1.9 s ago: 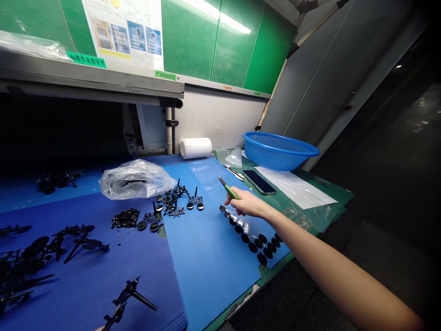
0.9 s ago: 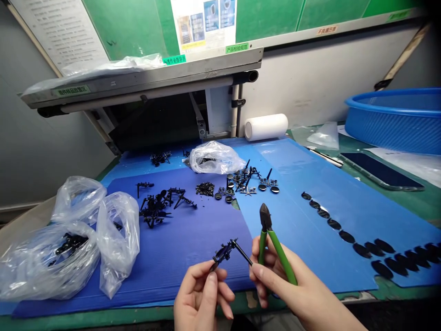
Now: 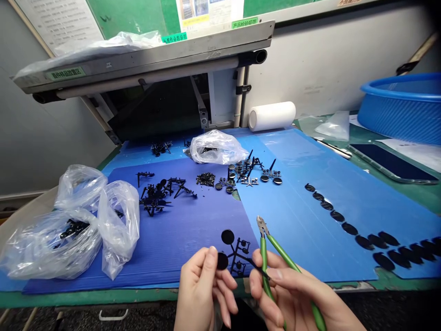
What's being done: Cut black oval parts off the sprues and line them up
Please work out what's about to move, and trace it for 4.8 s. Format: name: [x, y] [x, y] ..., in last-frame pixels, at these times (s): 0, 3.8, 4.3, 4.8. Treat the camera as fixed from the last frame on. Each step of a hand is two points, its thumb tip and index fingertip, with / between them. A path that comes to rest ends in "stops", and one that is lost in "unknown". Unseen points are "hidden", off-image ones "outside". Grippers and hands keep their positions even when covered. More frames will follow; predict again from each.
green-handled cutters: [270, 250] hidden hidden [279, 282]
black plastic sprue: [238, 255] [245, 266] [246, 268] [240, 245]
black oval part: [221, 261] [226, 271] [227, 273] [224, 249]
left hand: [216, 245]/[226, 269] [218, 254]/[226, 281] [222, 252]/[226, 283] [210, 245]/[213, 241]

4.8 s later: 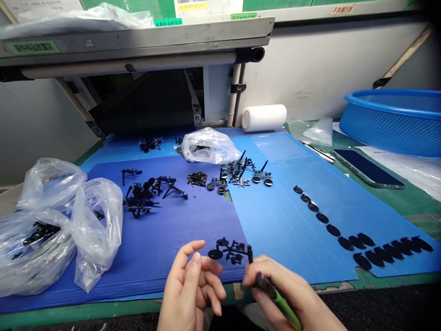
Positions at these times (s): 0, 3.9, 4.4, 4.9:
green-handled cutters: [271, 291] [245, 253] [252, 221] [261, 205]
black plastic sprue: [232, 250] [224, 226] [181, 189] [181, 189]
black oval part: [215, 255] [212, 238] [214, 228] hidden
left hand: [201, 251]/[204, 246] [212, 240]/[210, 235] [215, 232]/[210, 226] [214, 223]/[206, 197]
right hand: [260, 292]/[251, 290] [267, 273]/[244, 262] [242, 236]/[242, 235] unknown

